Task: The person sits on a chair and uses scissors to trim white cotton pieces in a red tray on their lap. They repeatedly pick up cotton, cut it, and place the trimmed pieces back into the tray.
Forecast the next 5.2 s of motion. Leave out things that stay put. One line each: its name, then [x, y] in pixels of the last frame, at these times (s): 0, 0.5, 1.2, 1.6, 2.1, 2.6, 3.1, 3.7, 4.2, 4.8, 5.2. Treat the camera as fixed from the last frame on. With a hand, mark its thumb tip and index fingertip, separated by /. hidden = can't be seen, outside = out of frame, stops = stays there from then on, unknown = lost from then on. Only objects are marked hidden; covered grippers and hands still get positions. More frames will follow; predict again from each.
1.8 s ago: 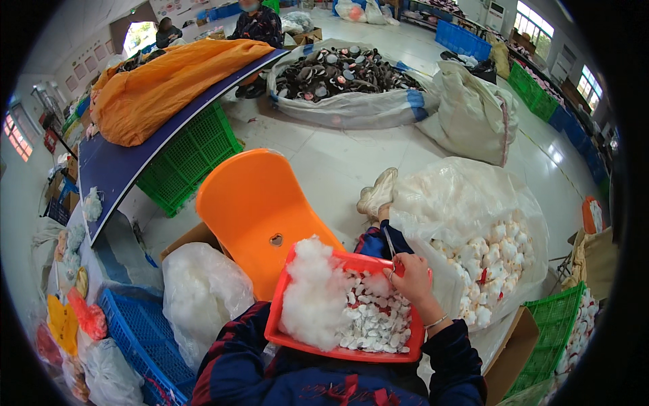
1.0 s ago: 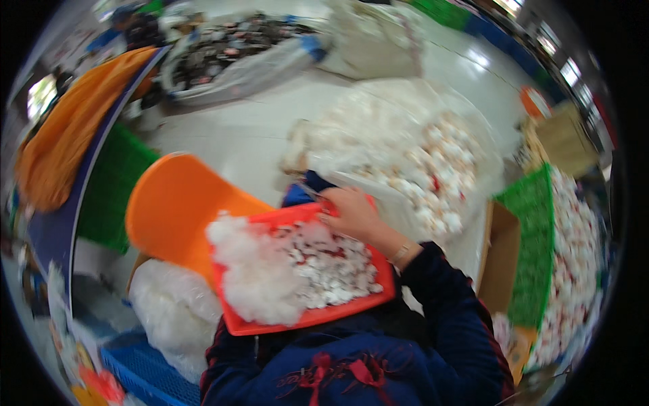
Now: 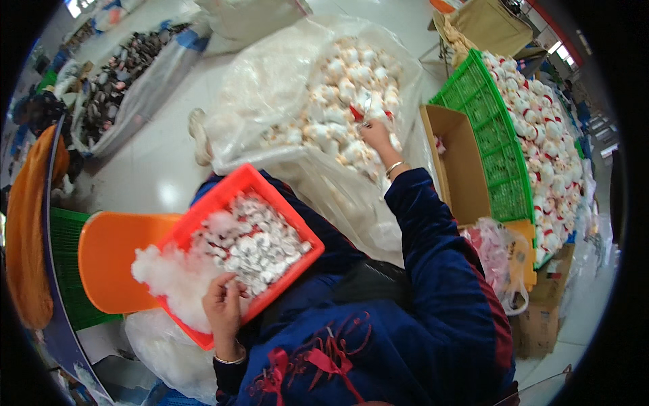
metal scissor-like forceps: [361, 120] hidden hidden [205, 10] [218, 76] [241, 164] [233, 224] [225, 245] [229, 254] [227, 245] [224, 250]
clear plastic bag of white plush toys: [324, 122] [325, 129] [317, 112] [309, 90] [303, 107] stops
left hand: [233, 282]/[234, 274] [231, 291]/[232, 285] [227, 292]/[234, 291] [228, 287]/[233, 285] [238, 284]/[240, 279] [250, 279]/[250, 270] [216, 276]/[220, 262] [219, 273]/[225, 266] [232, 276]/[229, 272] [220, 275]/[219, 269] [228, 275]/[223, 267]
right hand: [359, 128]/[367, 132] [402, 165]/[415, 167] [247, 57]/[248, 58] [188, 28]/[189, 24] [216, 90]/[228, 69] [227, 181]/[232, 168] [246, 254]/[247, 239] [229, 268]/[228, 261] [238, 272]/[235, 266] [230, 273]/[228, 266] [232, 272]/[227, 262]

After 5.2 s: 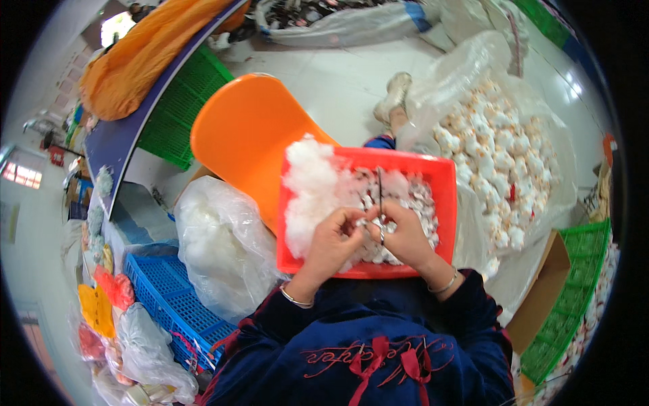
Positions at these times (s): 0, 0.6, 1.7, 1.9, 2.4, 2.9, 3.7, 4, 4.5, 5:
metal scissor-like forceps: [380, 206] [382, 204] [378, 205] [438, 186] [426, 204] [412, 224] [420, 227] [412, 223] [414, 233] [408, 230]
small white fabric piece: [362, 222] [373, 225] [358, 226] [348, 226] [342, 217] [351, 211] [370, 221] [373, 222] [369, 205] [373, 206]
small tuft of white cotton: [393, 183] [393, 183] [393, 183] [393, 183] [393, 183] [381, 206] [383, 210] [387, 211] [392, 225] [391, 218]
left hand: [361, 227]/[363, 217] [367, 225]/[369, 221] [356, 231]/[357, 224] [348, 228]/[348, 227] [341, 222]/[343, 217] [349, 215]/[351, 210] [370, 224]/[372, 217] [373, 225]/[376, 218] [367, 208]/[373, 197] [372, 210]/[377, 204]
right hand: [369, 229]/[371, 217] [369, 228]/[372, 218] [381, 236]/[388, 220] [435, 212]/[441, 202] [434, 204]/[435, 189] [421, 254]/[424, 233] [427, 274]/[435, 236] [420, 257]/[425, 240] [428, 261]/[430, 245] [423, 259]/[424, 243]

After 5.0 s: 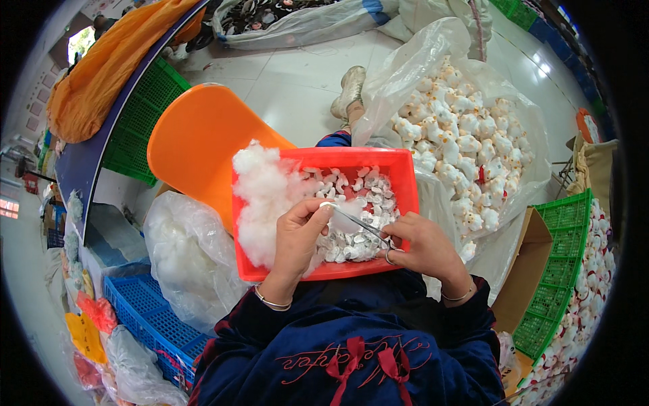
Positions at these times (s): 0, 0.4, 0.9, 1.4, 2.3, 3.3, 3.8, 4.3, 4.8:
small tuft of white cotton: [347, 216] [354, 221] [348, 214] [347, 214] [348, 213] [341, 198] [344, 205] [344, 198] [348, 217]
left hand: [326, 211]/[331, 204] [338, 219]/[338, 217] [328, 208]/[331, 206] [331, 209]/[335, 205] [335, 211]/[338, 208] [324, 203]/[330, 204] [332, 212]/[335, 215] [333, 207]/[337, 210] [328, 220]/[334, 212]
right hand: [386, 254]/[386, 238] [386, 258]/[383, 236] [389, 257]/[389, 223] [389, 251]/[382, 232] [388, 247]/[384, 224] [390, 241]/[386, 219] [389, 246]/[386, 222] [392, 245]/[393, 224] [392, 252]/[387, 213]

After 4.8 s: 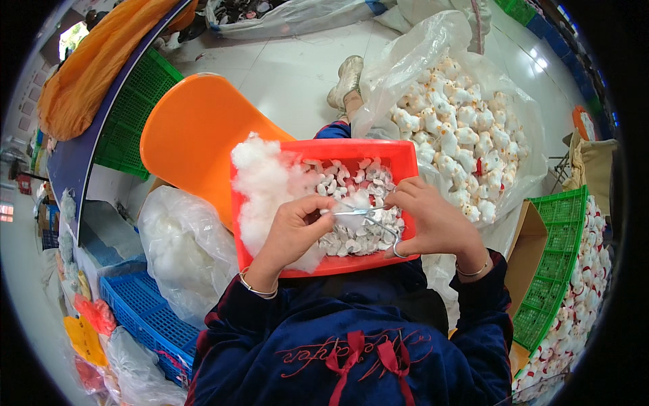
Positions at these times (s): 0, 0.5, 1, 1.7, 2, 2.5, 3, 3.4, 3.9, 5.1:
small white fabric piece: [328, 211] [333, 205] [325, 205] [321, 208] [316, 201] [329, 204] [319, 201] [309, 196] [331, 204] [317, 203]
small tuft of white cotton: [351, 211] [349, 208] [350, 201] [342, 204] [334, 194] [345, 201] [336, 199] [329, 191] [339, 199] [329, 206]
left hand: [330, 214]/[336, 206] [332, 208]/[336, 201] [330, 210]/[335, 198] [326, 208]/[329, 205] [317, 201]/[321, 197] [330, 206]/[333, 202] [324, 204]/[326, 195] [319, 197]/[322, 192] [329, 202]/[333, 198] [323, 203]/[328, 200]
right hand: [395, 247]/[390, 207] [386, 244]/[384, 224] [399, 244]/[393, 213] [382, 241]/[380, 219] [395, 251]/[391, 214] [384, 244]/[382, 220] [391, 238]/[390, 213] [392, 242]/[393, 203] [393, 236]/[385, 217] [393, 239]/[388, 202]

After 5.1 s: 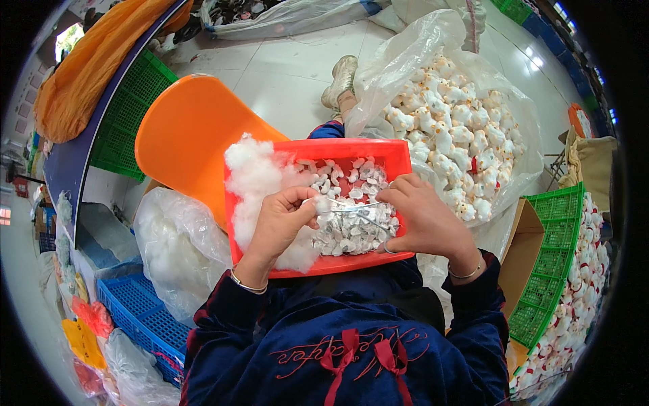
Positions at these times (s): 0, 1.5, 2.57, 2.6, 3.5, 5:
metal scissor-like forceps: [357, 210] [355, 219] [343, 191] [347, 189] [351, 196] [357, 208]
small white fabric piece: [311, 203] [323, 210] [330, 216] [329, 216] [315, 202] [316, 201]
left hand: [317, 202]/[322, 199] [320, 211]/[329, 210] [321, 224]/[331, 168] [322, 224]/[331, 170] [320, 204]/[318, 203] [311, 202]/[316, 199]
right hand: [387, 238]/[382, 201] [384, 238]/[377, 221] [336, 221]/[338, 207] [337, 221]/[339, 207] [340, 222]/[340, 199] [377, 226]/[370, 206]

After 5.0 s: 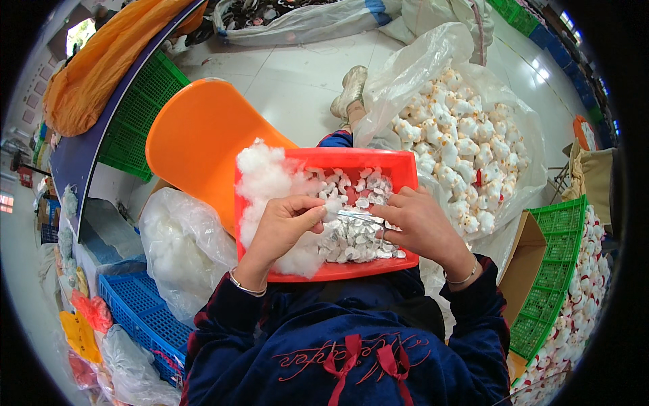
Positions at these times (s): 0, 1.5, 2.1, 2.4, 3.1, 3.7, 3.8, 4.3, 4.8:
metal scissor-like forceps: [363, 217] [360, 225] [362, 221] [359, 225] [358, 224] [344, 216] [368, 203] [355, 211] [354, 214]
small white fabric piece: [323, 208] [318, 212] [315, 209] [325, 216] [318, 208] [326, 202] [312, 199] [315, 206] [311, 201]
left hand: [318, 209]/[324, 206] [317, 213]/[323, 211] [315, 212]/[317, 206] [323, 219]/[327, 215] [316, 212]/[320, 202] [327, 209]/[327, 202] [313, 200]/[315, 193] [315, 211]/[319, 199] [312, 207]/[317, 192]
right hand: [382, 235]/[376, 215] [379, 243]/[374, 222] [383, 244]/[378, 220] [382, 249]/[375, 227] [380, 249]/[377, 227] [343, 248]/[344, 240] [364, 241]/[366, 229] [377, 252]/[379, 207] [374, 253]/[376, 220]

